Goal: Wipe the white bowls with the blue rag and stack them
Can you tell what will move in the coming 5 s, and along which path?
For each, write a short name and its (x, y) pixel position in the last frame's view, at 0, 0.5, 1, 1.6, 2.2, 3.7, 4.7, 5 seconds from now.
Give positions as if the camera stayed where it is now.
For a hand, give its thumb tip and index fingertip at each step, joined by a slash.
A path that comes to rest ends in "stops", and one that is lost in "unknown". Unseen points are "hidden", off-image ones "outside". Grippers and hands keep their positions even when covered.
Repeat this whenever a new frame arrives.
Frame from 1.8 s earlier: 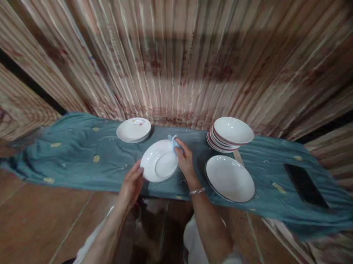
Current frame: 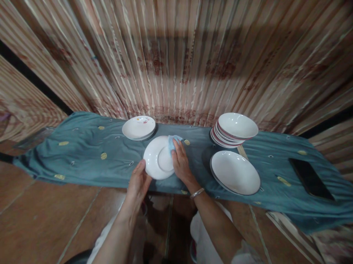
light blue rag: (174, 142) (175, 152) (171, 169) (157, 171) (152, 158) (174, 159) (171, 152) (174, 157)
left hand: (147, 158)/(148, 158) (144, 160)/(147, 153) (142, 160)/(143, 153) (145, 161)/(147, 155) (151, 161)/(150, 156) (150, 161)/(147, 163) (154, 165)/(154, 164) (152, 164)/(150, 165)
right hand: (174, 151)/(172, 140) (172, 163)/(174, 150) (163, 186)/(172, 166) (155, 191)/(152, 174) (151, 171)/(147, 158) (172, 172)/(173, 158) (170, 164)/(171, 149) (172, 173)/(173, 157)

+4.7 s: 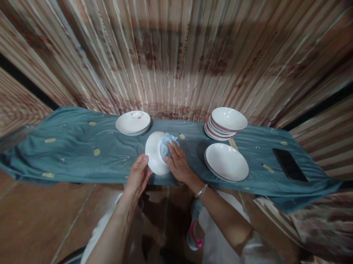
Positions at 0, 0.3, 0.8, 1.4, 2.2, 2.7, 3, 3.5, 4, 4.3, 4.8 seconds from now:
light blue rag: (167, 145) (170, 151) (165, 165) (161, 156) (171, 147) (169, 156) (166, 163) (156, 164) (156, 151) (159, 142) (172, 136)
left hand: (151, 157)/(150, 157) (149, 156)/(147, 158) (148, 155)/(147, 156) (155, 156)/(155, 155) (155, 158)/(156, 158) (151, 155)/(151, 153) (150, 155)/(151, 152) (155, 157)/(156, 156) (159, 160)/(160, 157) (157, 159)/(160, 157) (155, 159)/(158, 157)
right hand: (166, 157)/(166, 143) (169, 166)/(169, 151) (167, 182)/(166, 163) (162, 171)/(162, 152) (175, 148)/(173, 140) (173, 162)/(172, 152) (169, 177)/(169, 160) (159, 179)/(155, 164) (156, 163)/(153, 147) (159, 149)/(157, 136) (173, 136)/(170, 132)

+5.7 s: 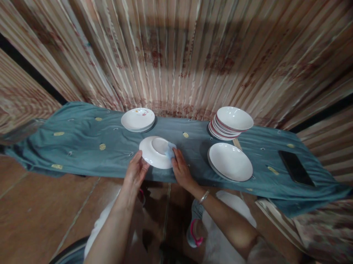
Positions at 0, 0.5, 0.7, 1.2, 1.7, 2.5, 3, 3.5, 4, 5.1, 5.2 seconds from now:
white shallow bowl: (158, 152) (162, 150) (162, 150) (163, 152) (163, 151) (165, 147) (169, 151) (169, 150) (167, 151) (164, 148) (164, 147)
light blue rag: (170, 153) (157, 158) (153, 155) (160, 141) (169, 144) (155, 155) (160, 139) (172, 135) hidden (164, 156) (161, 155)
left hand: (142, 151)/(142, 149) (150, 149)/(149, 152) (153, 151)/(152, 149) (157, 153)/(158, 150) (156, 151)/(156, 150) (159, 153)/(158, 151) (164, 154)/(164, 154) (163, 154)/(165, 153) (158, 152)/(158, 152) (155, 150)/(155, 151) (156, 150)/(156, 150)
right hand: (173, 160)/(172, 148) (161, 170)/(158, 155) (156, 167)/(153, 152) (163, 149)/(160, 136) (172, 152)/(170, 142) (160, 167)/(155, 152) (162, 146)/(158, 135) (176, 133)/(171, 129) unknown

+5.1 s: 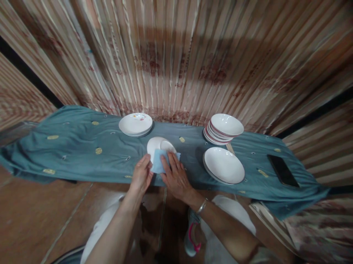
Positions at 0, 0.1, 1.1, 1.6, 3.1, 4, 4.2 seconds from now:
white shallow bowl: (162, 153) (163, 152) (165, 156) (164, 156) (170, 156) (163, 156) (163, 157)
light blue rag: (162, 161) (159, 159) (164, 144) (169, 149) hidden (175, 158) (174, 163)
left hand: (153, 154)/(153, 155) (155, 154)/(154, 154) (161, 158)/(161, 156) (159, 158)/(159, 155) (168, 164)/(170, 160) (156, 157)/(155, 155) (156, 156)/(155, 155)
right hand: (162, 173)/(161, 157) (160, 172)/(159, 156) (166, 149)/(164, 141) (172, 154)/(169, 147) unknown

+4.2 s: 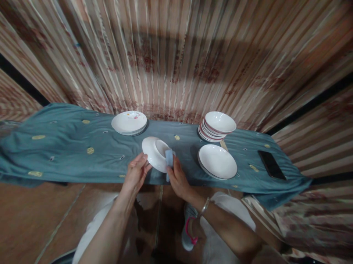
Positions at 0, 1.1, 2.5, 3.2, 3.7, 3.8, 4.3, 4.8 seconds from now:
white shallow bowl: (157, 155) (163, 155) (158, 153) (165, 149) (171, 156) (172, 157) (172, 161) (172, 161)
light blue rag: (169, 161) (155, 146) hidden (171, 173) (179, 184) (182, 183) (183, 151) (175, 157)
left hand: (150, 155)/(149, 153) (161, 160)/(162, 156) (154, 157)/(155, 153) (164, 162)/(167, 159) (167, 172)/(175, 167) (169, 175)/(177, 172) (174, 182)/(180, 178) (158, 168)/(152, 160)
right hand: (167, 167)/(171, 154) (159, 154)/(156, 141) unknown

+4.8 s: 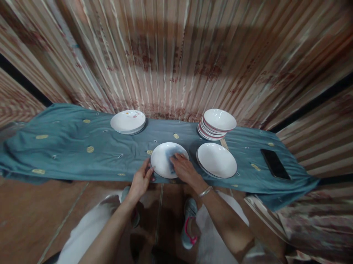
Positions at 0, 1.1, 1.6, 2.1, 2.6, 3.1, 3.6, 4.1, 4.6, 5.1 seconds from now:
light blue rag: (173, 156) (155, 156) (163, 172) (179, 160) (173, 149) (160, 150) (157, 164) (171, 162) (169, 151) (159, 164)
right hand: (175, 164)/(170, 160) (157, 161)/(153, 154) (166, 176)/(162, 177) (183, 166)/(180, 167) (176, 153)/(172, 153) (161, 158)/(156, 150) (159, 170)/(154, 169) (175, 169)/(174, 171) (172, 159)/(166, 156) (163, 169)/(156, 168)

